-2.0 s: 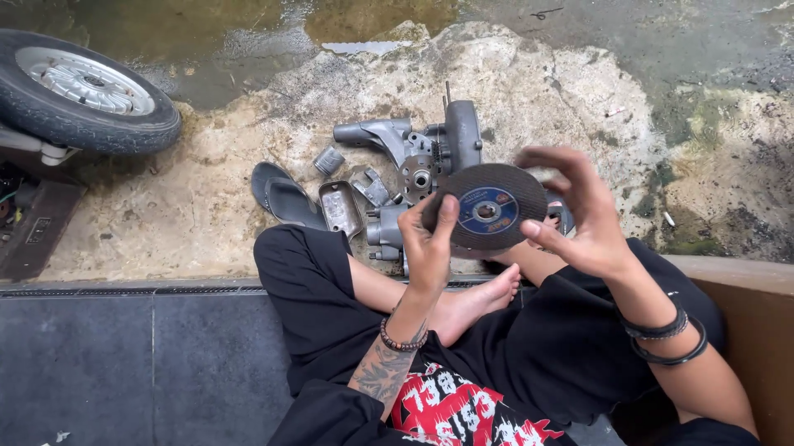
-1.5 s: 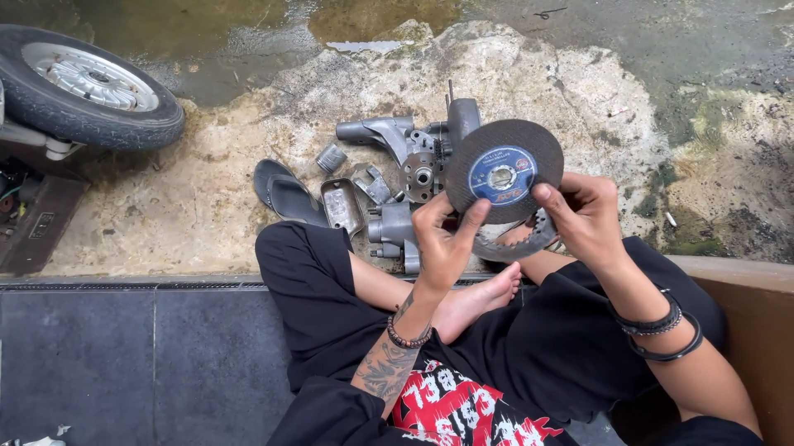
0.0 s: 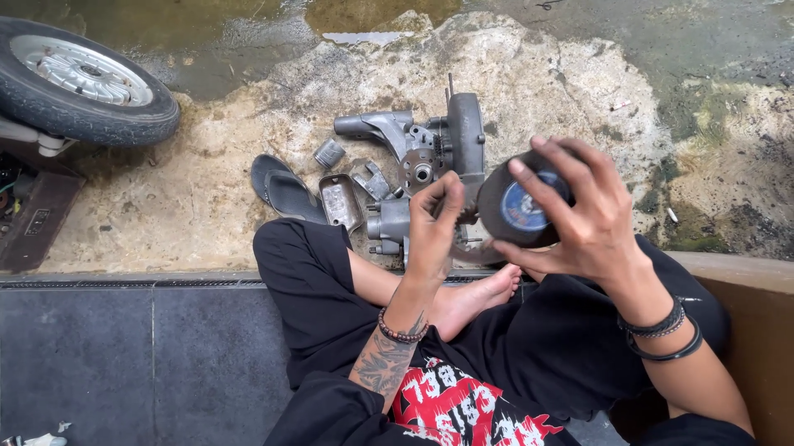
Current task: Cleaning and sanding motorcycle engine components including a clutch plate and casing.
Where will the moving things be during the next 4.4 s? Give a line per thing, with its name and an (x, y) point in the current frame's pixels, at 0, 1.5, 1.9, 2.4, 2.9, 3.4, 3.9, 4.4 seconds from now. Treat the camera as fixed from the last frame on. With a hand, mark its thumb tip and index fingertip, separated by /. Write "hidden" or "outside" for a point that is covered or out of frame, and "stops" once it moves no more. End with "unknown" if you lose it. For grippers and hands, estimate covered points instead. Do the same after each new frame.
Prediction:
black abrasive disc with blue label: (526, 201) (498, 248) (502, 237) (535, 201) (502, 265) (588, 206) (573, 207) (560, 217)
silver toothed clutch plate: (478, 221) (425, 206) (427, 206) (421, 213) (435, 204) (484, 176) (471, 189) (459, 198)
left hand: (459, 188)/(466, 203) (349, 157)/(378, 209) (347, 160)/(375, 213) (345, 156)/(364, 214) (378, 154)/(395, 175) (452, 195)/(465, 179) (446, 198)/(449, 189) (460, 183)/(451, 175)
right hand: (496, 231)/(510, 165) (474, 305)/(466, 241) (473, 309)/(462, 247) (506, 240)/(510, 189) (508, 315)/(472, 251) (671, 186)/(550, 168) (641, 179)/(542, 172) (626, 192)/(546, 190)

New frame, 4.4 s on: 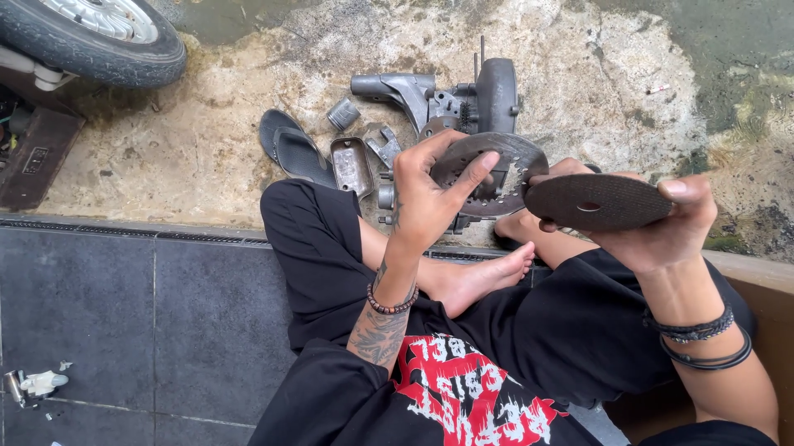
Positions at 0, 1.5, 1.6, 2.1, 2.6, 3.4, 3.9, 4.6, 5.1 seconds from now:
black abrasive disc with blue label: (597, 203) (644, 273) (644, 272) (634, 272) (633, 274) (618, 272) (619, 280) (528, 229) (497, 260)
silver toothed clutch plate: (489, 175) (529, 217) (527, 217) (523, 214) (525, 209) (516, 216) (516, 221) (453, 180) (435, 185)
left hand: (494, 158)/(484, 148) (454, 218)/(507, 221) (454, 217)/(510, 215) (449, 220)/(492, 205) (453, 214)/(470, 196) (451, 225)/(500, 150) (459, 229)/(514, 141) (409, 181)/(416, 128) (401, 198)/(388, 155)
right hand: (677, 182)/(584, 173) (750, 269)/(589, 218) (751, 273)/(587, 221) (730, 274)/(578, 222) (726, 281)/(577, 223) (701, 282)/(562, 220) (706, 289)/(565, 228) (501, 278)/(496, 223) (480, 293)/(481, 238)

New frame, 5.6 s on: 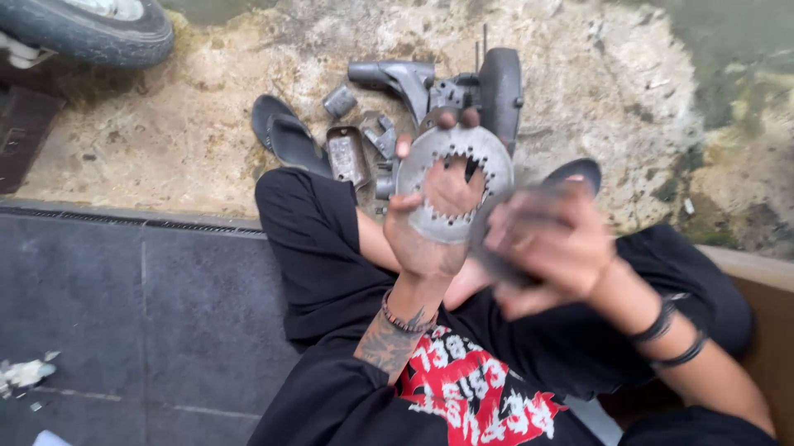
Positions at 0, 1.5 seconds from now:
black abrasive disc with blue label: (521, 238) (541, 246)
silver toothed clutch plate: (454, 183) (452, 205)
left hand: (414, 198)/(443, 144) (420, 251)/(392, 190)
right hand: (495, 281)/(492, 236) (504, 286)/(487, 255)

